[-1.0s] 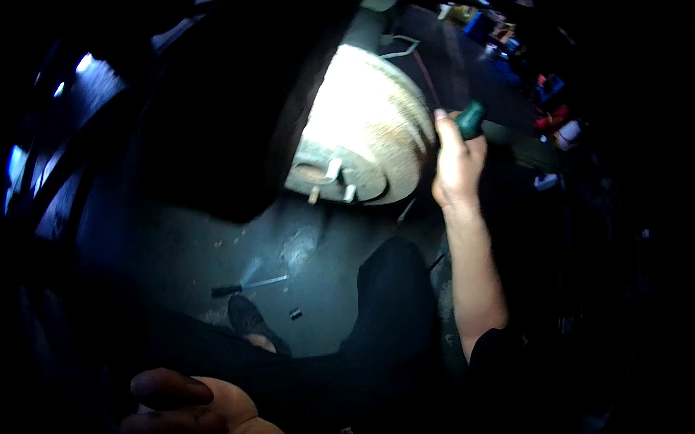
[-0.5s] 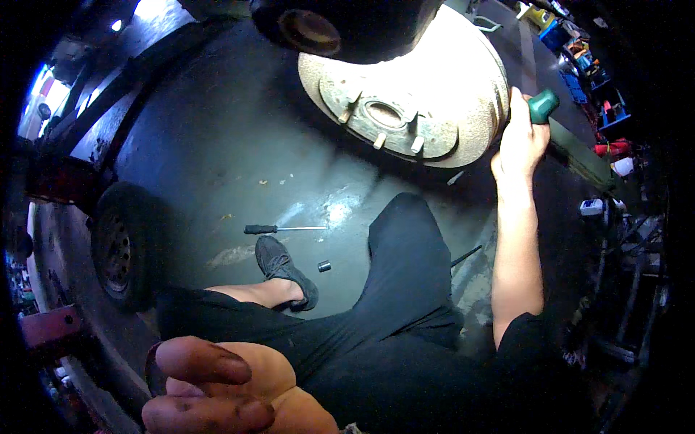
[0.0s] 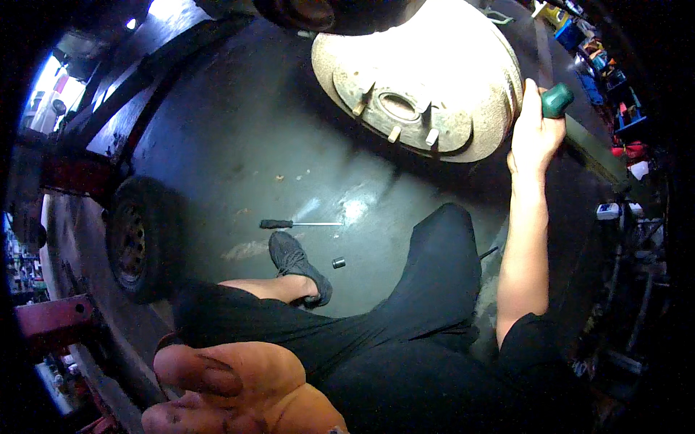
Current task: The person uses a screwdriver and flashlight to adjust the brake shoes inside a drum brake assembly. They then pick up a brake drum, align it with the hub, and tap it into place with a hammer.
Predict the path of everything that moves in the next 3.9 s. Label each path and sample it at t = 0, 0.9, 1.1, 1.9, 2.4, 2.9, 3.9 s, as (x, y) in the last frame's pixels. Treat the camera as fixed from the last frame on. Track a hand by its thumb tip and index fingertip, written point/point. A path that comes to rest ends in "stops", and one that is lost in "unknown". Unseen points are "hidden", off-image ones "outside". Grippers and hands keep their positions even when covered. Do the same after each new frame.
green-handled screwdriver: (554, 103) (563, 110) (565, 111) (564, 101) (563, 95) (560, 96) (556, 101)
cigarette: hidden hidden hidden (312, 216) (306, 227) (303, 233) hidden
left hand: outside outside (213, 399)/(202, 391) (304, 219)/(302, 213) (297, 229)/(296, 226) (292, 230)/(289, 223) (316, 104)/(294, 61)
right hand: (528, 82)/(526, 92) (538, 87)/(534, 89) (542, 88)/(535, 89) (538, 76)/(531, 82) (535, 75)/(531, 79) (535, 75)/(530, 81) (544, 76)/(540, 87)

